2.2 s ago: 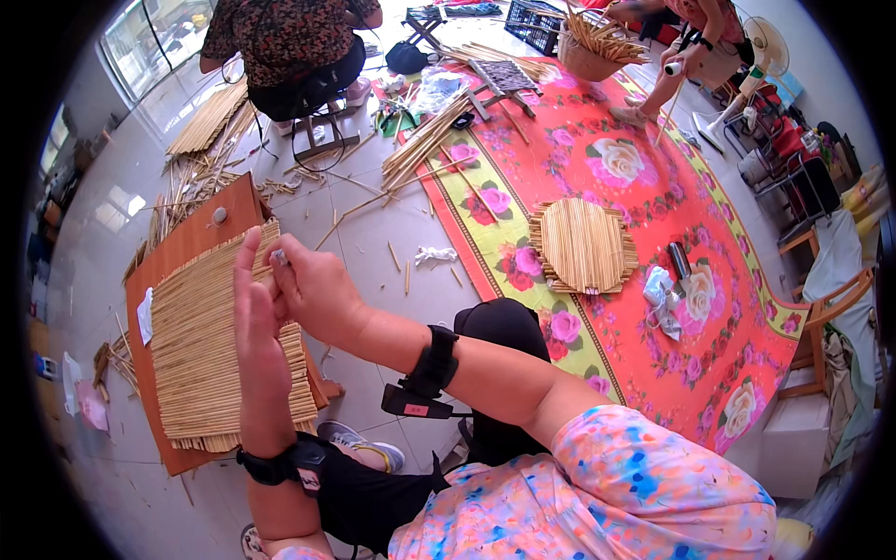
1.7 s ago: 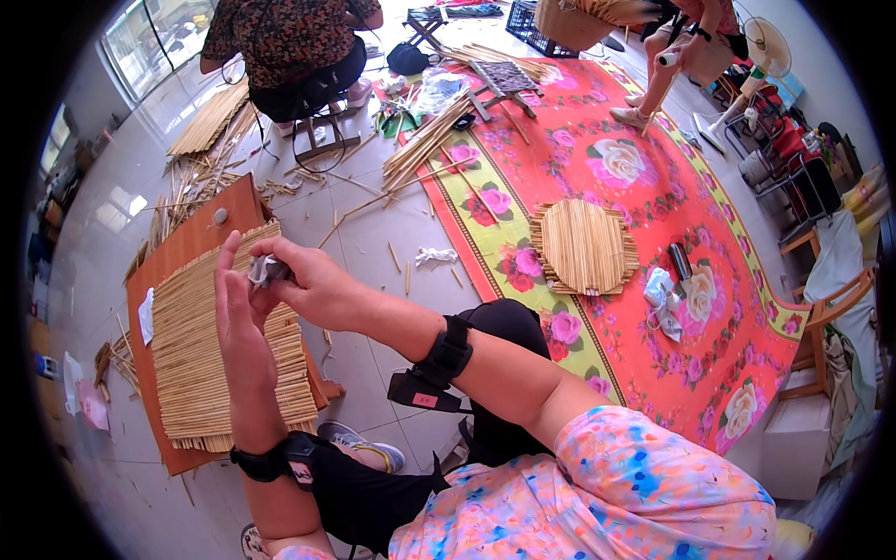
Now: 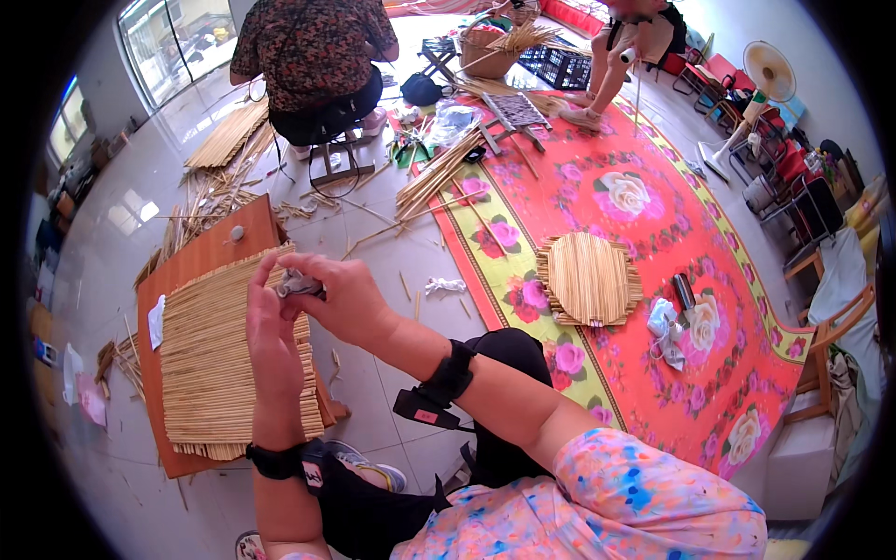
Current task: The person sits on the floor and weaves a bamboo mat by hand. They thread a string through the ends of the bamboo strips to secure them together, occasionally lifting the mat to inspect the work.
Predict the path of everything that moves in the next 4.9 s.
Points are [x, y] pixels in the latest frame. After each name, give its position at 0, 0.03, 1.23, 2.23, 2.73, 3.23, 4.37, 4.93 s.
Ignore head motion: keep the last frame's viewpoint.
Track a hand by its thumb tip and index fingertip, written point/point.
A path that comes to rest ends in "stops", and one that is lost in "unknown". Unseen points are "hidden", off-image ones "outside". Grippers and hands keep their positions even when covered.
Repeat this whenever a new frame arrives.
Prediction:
crumpled grey-white cloth: [295, 284] [294, 286] [309, 294] [287, 277] [290, 296] [294, 317] [368, 286] [549, 311]
left hand: [258, 288]/[278, 254] [255, 288]/[277, 256] [266, 286]/[287, 261] [277, 298]/[272, 284] [328, 307]/[345, 310] [265, 279]/[314, 277] [257, 295]/[293, 266] [192, 315]/[203, 305]
right hand: [296, 297]/[285, 259] [295, 298]/[283, 259] [298, 305]/[294, 289] [326, 300]/[324, 291] [313, 359]/[308, 351] [289, 333]/[300, 342] [354, 230]/[340, 233] [565, 240]/[561, 268]

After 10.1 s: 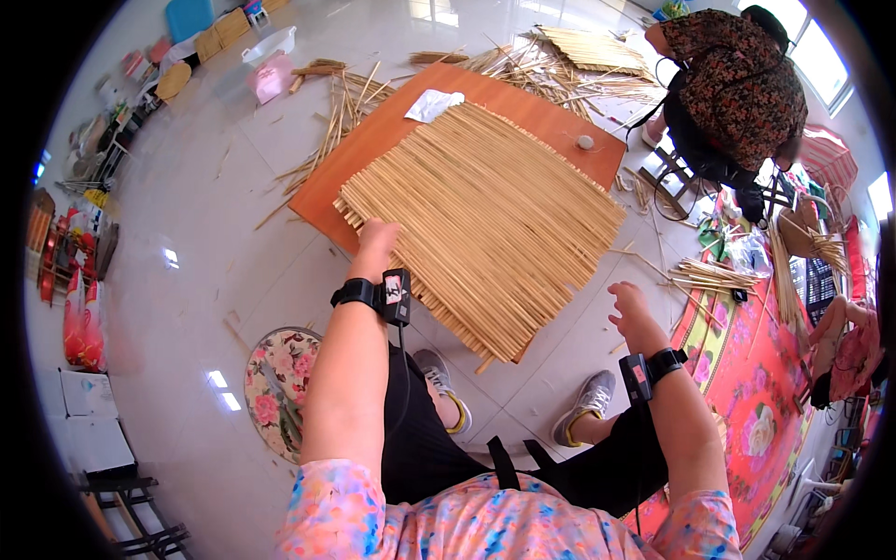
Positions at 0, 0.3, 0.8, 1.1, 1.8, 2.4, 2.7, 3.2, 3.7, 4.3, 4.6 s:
large square bamboo mat: [483, 221] [478, 224] [489, 229] [477, 223] [518, 188] [592, 184] [592, 201] [631, 228] [628, 231] [632, 230] [638, 228]
left hand: [394, 226]/[393, 230] [395, 230]/[381, 231] [391, 238]/[391, 245] [382, 229]/[381, 234] [433, 185]/[438, 184] [522, 283]/[524, 261] [527, 376]/[529, 338] [356, 279]/[410, 273] [464, 364]/[460, 306] [447, 307]/[463, 297] [447, 293]/[464, 286]
right hand: [607, 289]/[617, 280] [578, 296]/[591, 291] [554, 309]/[558, 303] [556, 303]/[557, 303] [677, 298]/[669, 289] [689, 331]/[673, 306] [698, 360]/[687, 333] [724, 412]/[720, 380] [731, 418]/[730, 385] stops

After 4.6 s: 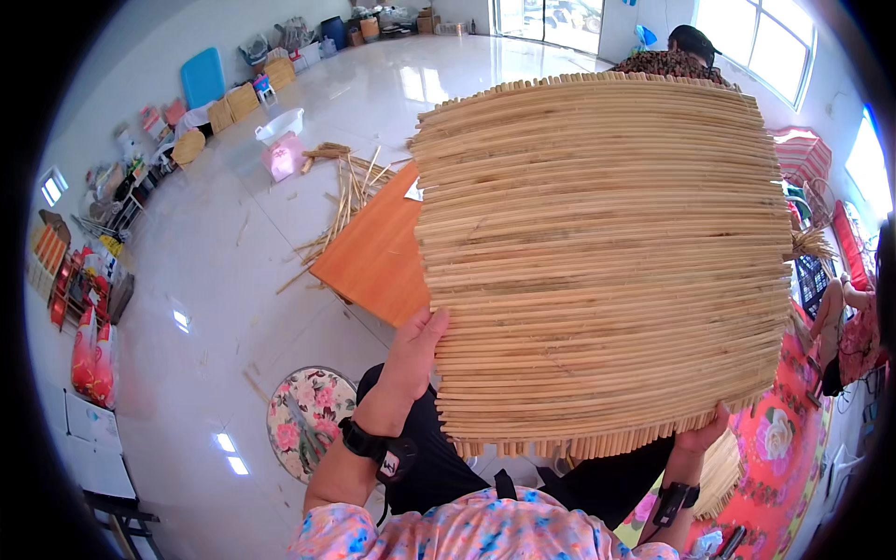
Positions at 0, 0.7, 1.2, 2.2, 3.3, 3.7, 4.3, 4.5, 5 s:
large square bamboo mat: [602, 263] [593, 262] [596, 262] [594, 250] [594, 259] [589, 274] [578, 274] stops
left hand: [444, 310]/[457, 308] [413, 264]/[427, 258] [415, 258]/[427, 256] [396, 260]/[422, 264] [422, 288]/[410, 260] [386, 272]/[408, 268] [412, 272]/[420, 259] [402, 271]/[416, 264] [416, 285]/[416, 265]

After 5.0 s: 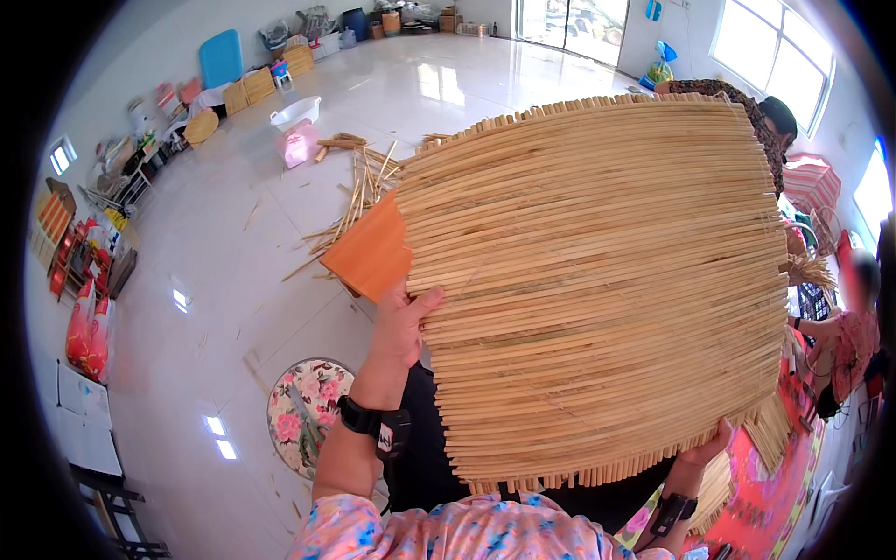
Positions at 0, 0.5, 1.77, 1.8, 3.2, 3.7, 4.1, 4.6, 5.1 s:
large square bamboo mat: [595, 287] [603, 289] [660, 309] [658, 313] [606, 305] [677, 303] [680, 346] [712, 398] [672, 402]
white string with needle: hidden hidden hidden hidden [521, 456] [566, 458] [597, 463] [579, 487] [557, 524]
left hand: [436, 287]/[437, 266] [429, 281]/[429, 267] [519, 404]/[521, 334] [519, 410]/[525, 343] [571, 429]/[564, 424] [550, 467]/[542, 464] [566, 465]/[555, 472] [542, 482]/[532, 488] [532, 538]/[524, 541]
right hand: [723, 421]/[717, 394] [720, 423]/[716, 397] [697, 380]/[696, 363] [697, 380]/[696, 363] [740, 345]/[729, 334] [733, 356]/[728, 344] [748, 405]/[746, 396] [752, 451]/[755, 437] [703, 425]/[709, 415]

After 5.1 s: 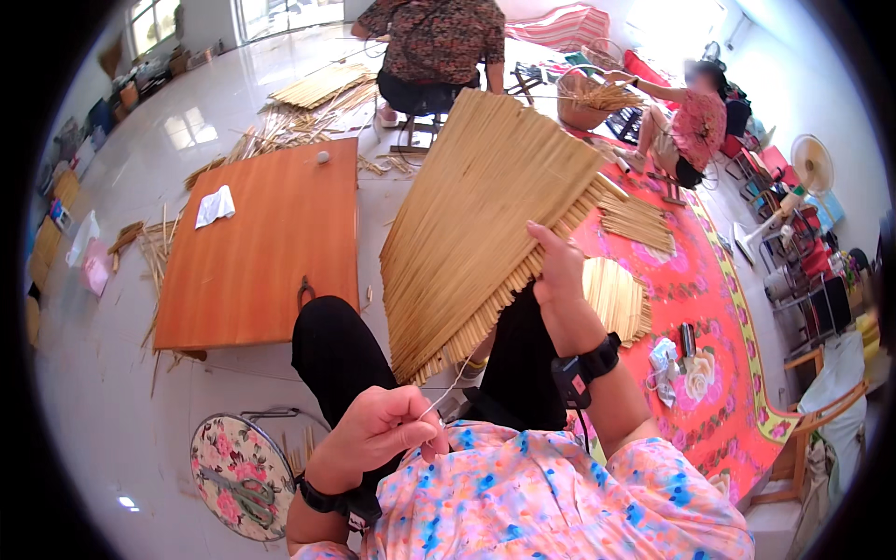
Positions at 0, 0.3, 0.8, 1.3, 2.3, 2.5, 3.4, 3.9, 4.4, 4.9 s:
large square bamboo mat: [476, 224] [462, 225] [427, 236] [419, 206] stops
white string with needle: [442, 396] [441, 406] [444, 357] [426, 329] [423, 306] [430, 312] [432, 324] [468, 282] [466, 284] [460, 289]
left hand: [432, 426]/[428, 436] [434, 434]/[434, 440] [428, 387]/[423, 395] [374, 285]/[388, 308] [395, 275]/[409, 291] [404, 281]/[416, 298] [417, 284]/[425, 300] [416, 284]/[415, 272] [421, 293]/[409, 276] [433, 301]/[431, 288]
right hand: [529, 224]/[531, 215] [480, 209]/[480, 205] [416, 209]/[425, 195] [470, 299]/[459, 276] [442, 330]/[442, 312] [446, 328]/[446, 315] [453, 331]/[442, 325] [482, 274]/[482, 264] [483, 269]/[479, 258] [472, 263]/[466, 253]

